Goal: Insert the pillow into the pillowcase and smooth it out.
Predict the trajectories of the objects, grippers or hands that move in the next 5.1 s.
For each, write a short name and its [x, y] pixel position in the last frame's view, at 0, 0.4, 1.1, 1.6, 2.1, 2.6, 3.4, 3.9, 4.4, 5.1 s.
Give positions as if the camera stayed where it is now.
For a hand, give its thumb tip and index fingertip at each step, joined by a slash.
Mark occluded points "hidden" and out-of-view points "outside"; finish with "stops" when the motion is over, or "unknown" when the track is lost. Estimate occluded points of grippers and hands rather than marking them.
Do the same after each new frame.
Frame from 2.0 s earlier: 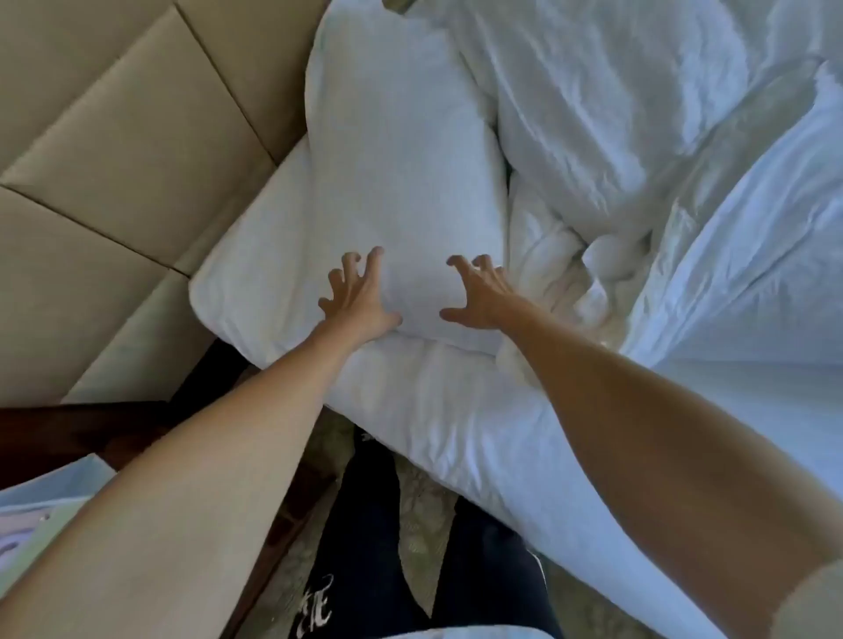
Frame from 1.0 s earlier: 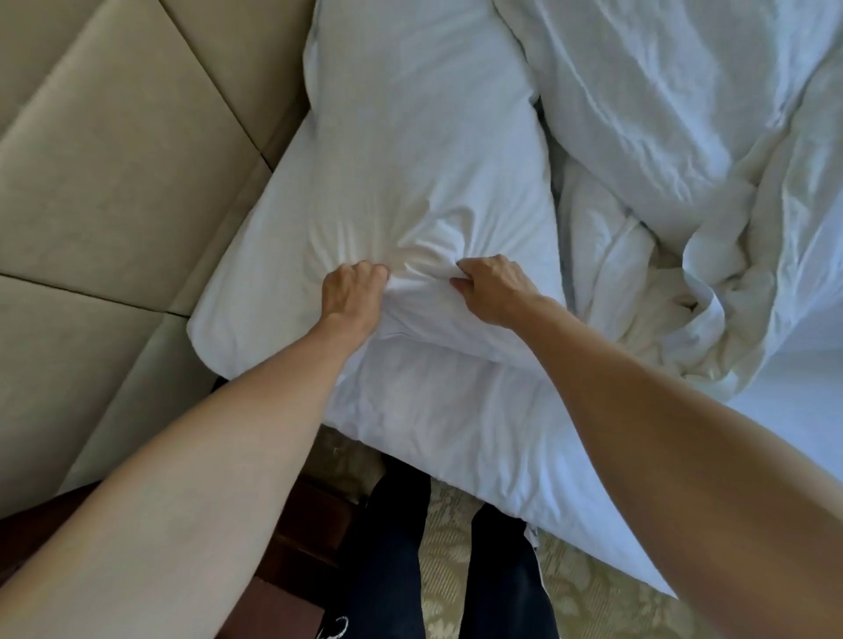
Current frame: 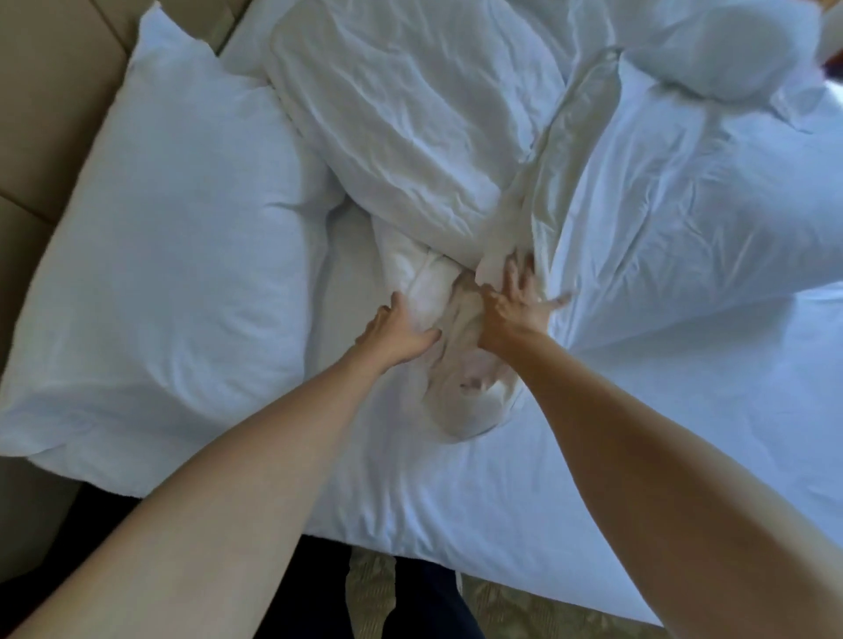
white quilt in duvet cover: [540, 165] [568, 199] [647, 144] [651, 154] [650, 151] [630, 155] [574, 199] [609, 232] [564, 224] [589, 298]
left hand: [441, 333]/[399, 303] [434, 318]/[411, 314] [443, 255]/[441, 227] [417, 257]/[393, 278] [392, 307]/[369, 265] [302, 285]/[360, 230] [312, 285]/[232, 292] [37, 112]/[124, 173] unknown
right hand: [484, 329]/[482, 285] [584, 332]/[582, 322] [617, 283]/[623, 258] [458, 286]/[454, 283] [406, 429]/[402, 431] [455, 146]/[399, 211] [229, 379]/[179, 357] [243, 228]/[278, 248] outside outside

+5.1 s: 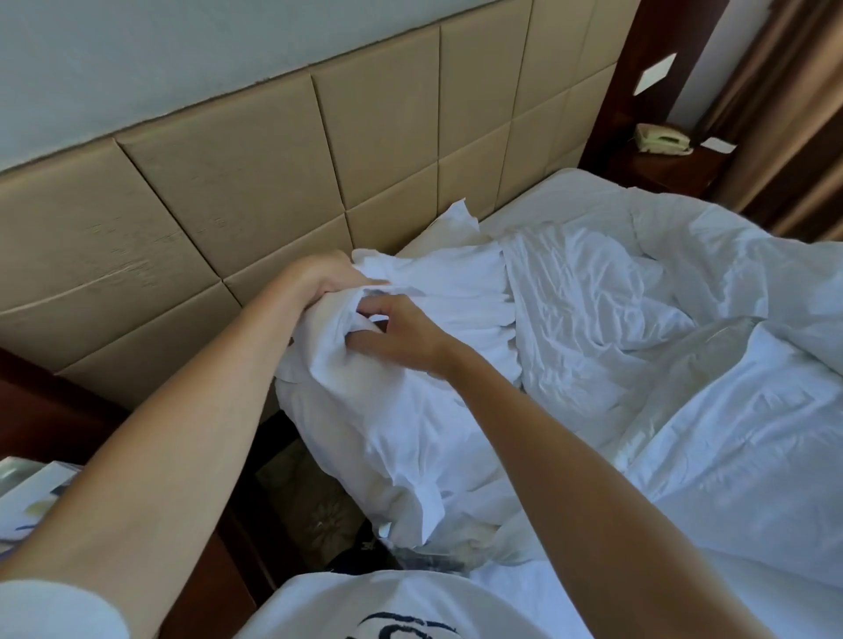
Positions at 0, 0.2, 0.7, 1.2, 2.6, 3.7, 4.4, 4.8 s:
white quilt in duvet cover: [606, 369] [586, 363] [522, 350] [425, 358] [518, 297] [590, 315] [586, 296] [566, 221]
left hand: [396, 296]/[359, 302] [369, 276]/[353, 278] [311, 319]/[287, 285] [244, 316]/[237, 313] [376, 278]/[378, 278] [520, 279]/[524, 276] [531, 173]/[534, 179] [524, 47]/[531, 56]
right hand: [350, 335]/[347, 336] [397, 274]/[395, 245] [350, 316]/[356, 304] [347, 312]/[357, 293] [483, 317]/[480, 316] [501, 338]/[542, 312] [601, 215]/[599, 214] [595, 56]/[587, 60]

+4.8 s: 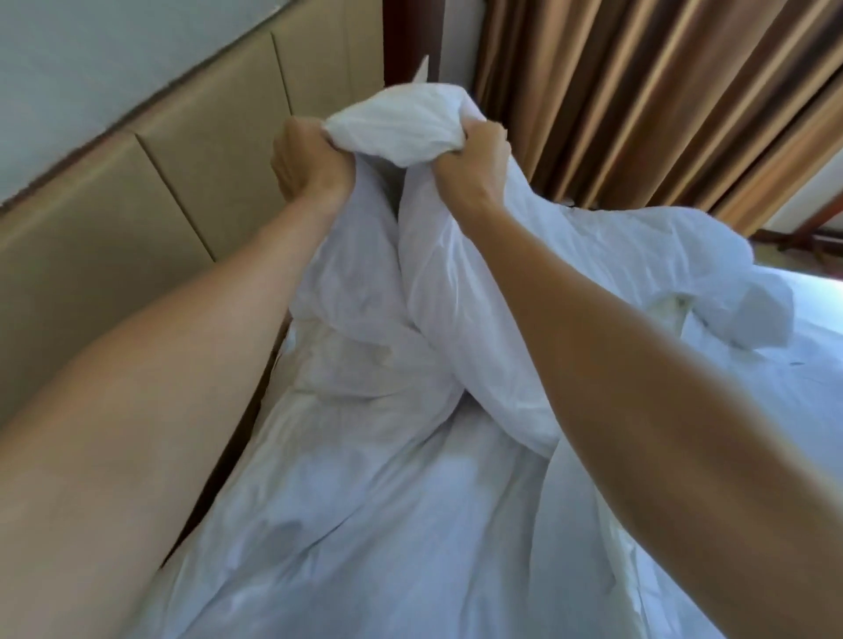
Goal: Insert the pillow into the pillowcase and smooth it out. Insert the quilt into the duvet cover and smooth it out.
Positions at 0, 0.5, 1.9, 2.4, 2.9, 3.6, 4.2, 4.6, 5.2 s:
white quilt in duvet cover: [474, 343] [488, 351] [504, 386] [504, 386] [504, 386] [521, 450] [528, 444] [533, 470] [583, 571]
left hand: [322, 147]/[334, 152] [356, 303]/[347, 313] [407, 435]/[414, 427] [558, 553]/[564, 554] [587, 616]/[543, 580] [611, 590]/[628, 595] [764, 620]/[688, 591] outside outside
right hand: [450, 151]/[438, 155] [496, 175]/[486, 186] [531, 450]/[519, 451] [685, 552]/[671, 554] [606, 582]/[657, 540] [629, 588]/[633, 618] [721, 616]/[677, 630] outside outside

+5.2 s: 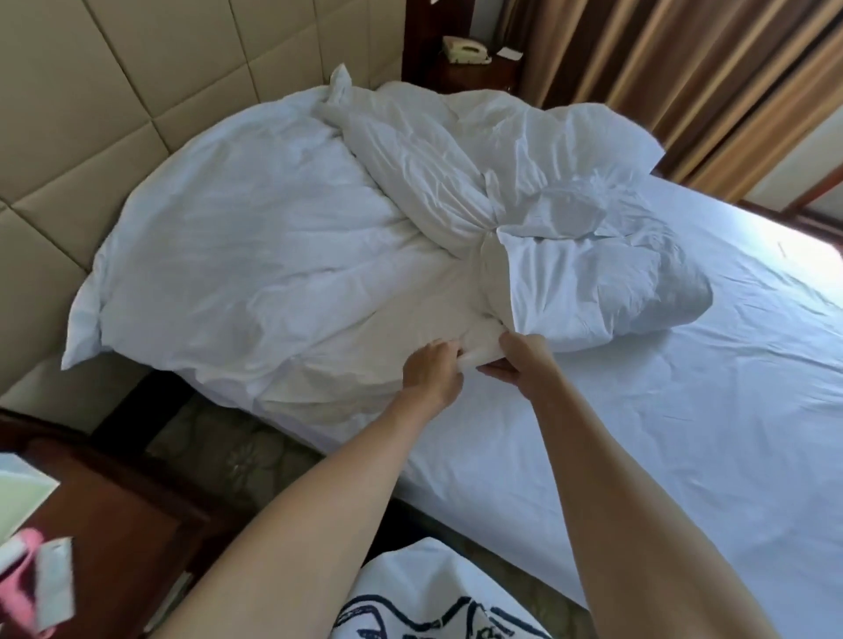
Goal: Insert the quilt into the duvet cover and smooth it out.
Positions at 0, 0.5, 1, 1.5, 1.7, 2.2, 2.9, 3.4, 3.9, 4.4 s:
white quilt in duvet cover: [402, 231] [446, 253] [473, 284] [456, 279] [457, 274] [483, 281] [508, 298] [540, 314] [562, 363] [610, 394]
left hand: [448, 369]/[459, 359] [535, 418]/[548, 397] [531, 512]/[532, 482] [633, 399]/[562, 391] [625, 380]/[579, 380] [710, 473]/[720, 458] [709, 398]/[638, 371] outside outside outside
right hand: [501, 349]/[491, 346] [593, 397]/[574, 390] [593, 493]/[571, 513] [606, 493]/[602, 527] [619, 492]/[608, 521] [673, 398]/[676, 416] [756, 489]/[794, 521] outside/[840, 478] outside outside

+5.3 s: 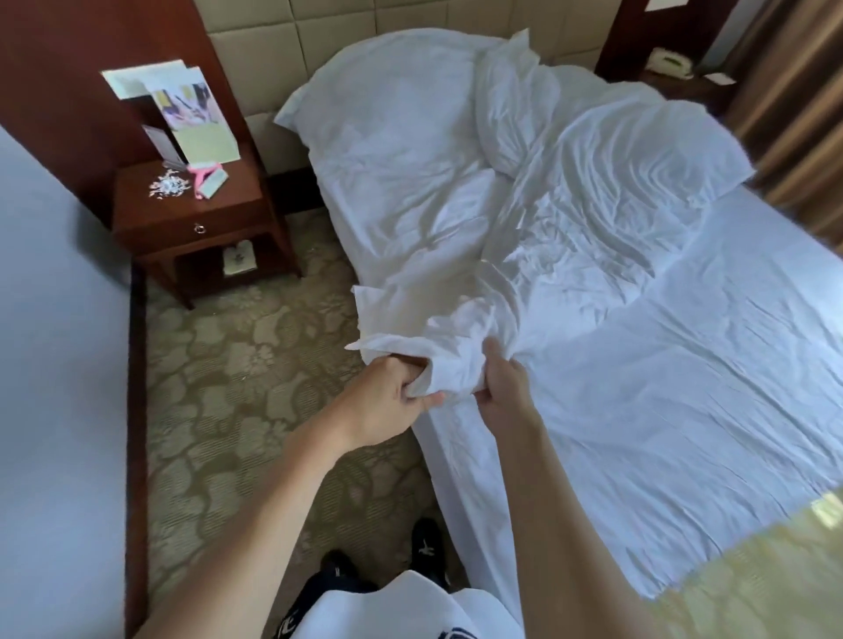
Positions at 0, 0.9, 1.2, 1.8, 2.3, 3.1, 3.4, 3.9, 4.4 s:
white quilt in duvet cover: [501, 198] [521, 218] [539, 232] [596, 294] [696, 288] [743, 301] [704, 363] [687, 391] [538, 277]
left hand: [450, 393]/[429, 411] [529, 368]/[471, 343] [525, 391]/[499, 367] [610, 525]/[617, 494] [620, 520]/[646, 516] [594, 552]/[607, 545] outside/[556, 634] outside/[587, 638] [743, 587]/[740, 590]
right hand: [477, 344]/[469, 349] [509, 377]/[500, 413] [514, 408]/[521, 433] [637, 518]/[592, 459] [674, 453]/[668, 411] [732, 495]/[720, 460] [682, 622]/[666, 554] outside/[721, 635] outside

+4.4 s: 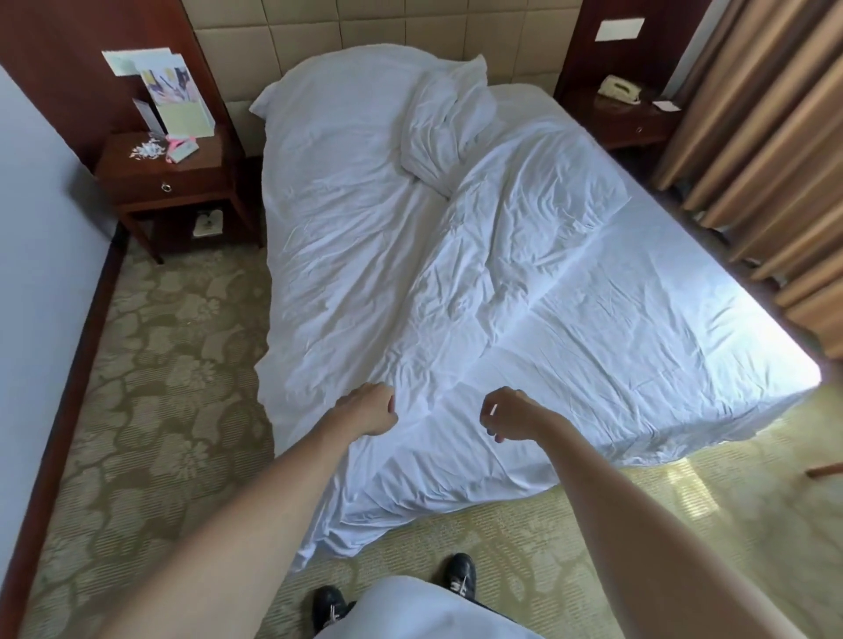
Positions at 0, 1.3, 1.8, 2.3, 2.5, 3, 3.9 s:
white quilt in duvet cover: [415, 244] [415, 244] [423, 250] [429, 233] [437, 228] [466, 202] [511, 214]
left hand: [389, 411]/[387, 414] [412, 310]/[400, 300] [437, 308]/[412, 317] [492, 281]/[493, 281] [520, 229]/[509, 246] [613, 211]/[604, 205] [689, 246]/[683, 252]
right hand: [491, 417]/[487, 426] [462, 295]/[460, 302] [453, 298]/[452, 304] [501, 256]/[508, 264] [517, 252]/[527, 267] [634, 259]/[622, 251] [708, 236]/[703, 254]

